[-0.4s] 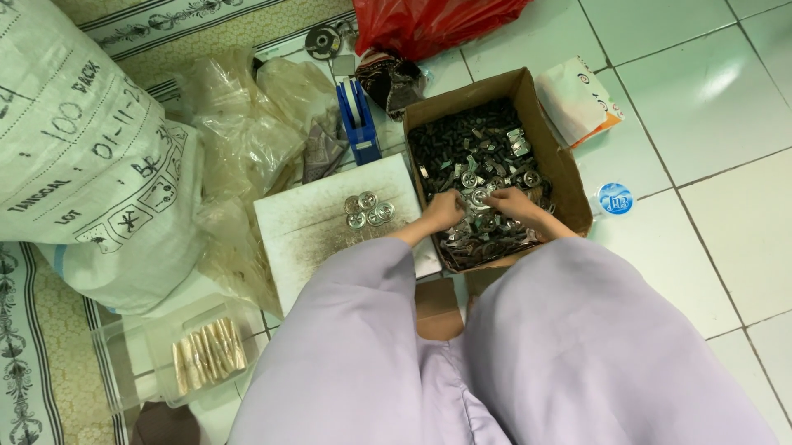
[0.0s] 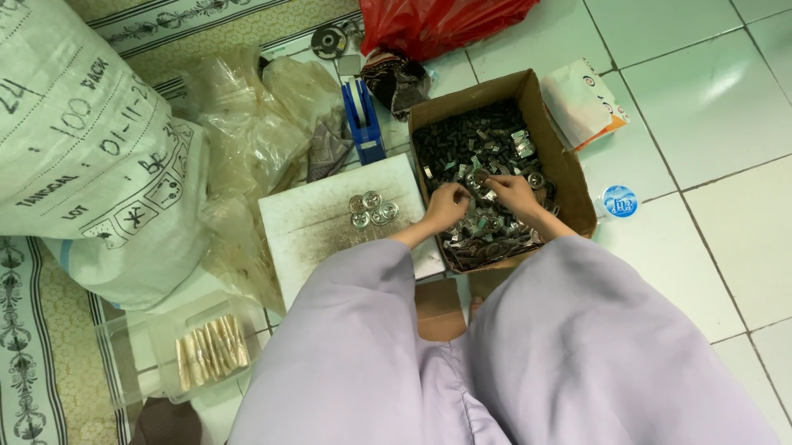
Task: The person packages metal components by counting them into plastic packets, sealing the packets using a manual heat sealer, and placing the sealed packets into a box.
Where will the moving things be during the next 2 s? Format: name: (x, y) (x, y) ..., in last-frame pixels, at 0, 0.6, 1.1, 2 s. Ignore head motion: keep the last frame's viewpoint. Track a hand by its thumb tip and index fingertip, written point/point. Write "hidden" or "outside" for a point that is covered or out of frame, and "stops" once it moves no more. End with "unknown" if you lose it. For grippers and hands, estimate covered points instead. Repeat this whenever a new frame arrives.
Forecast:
round shiny metal component: (480, 180) (401, 176) (387, 192) hidden
left hand: (467, 200)/(470, 196) (389, 177)/(389, 173) (379, 222)/(378, 194) (429, 196)/(428, 167)
right hand: (489, 182)/(486, 179) (407, 175)/(409, 168) (396, 189)/(394, 179) (427, 175)/(423, 157)

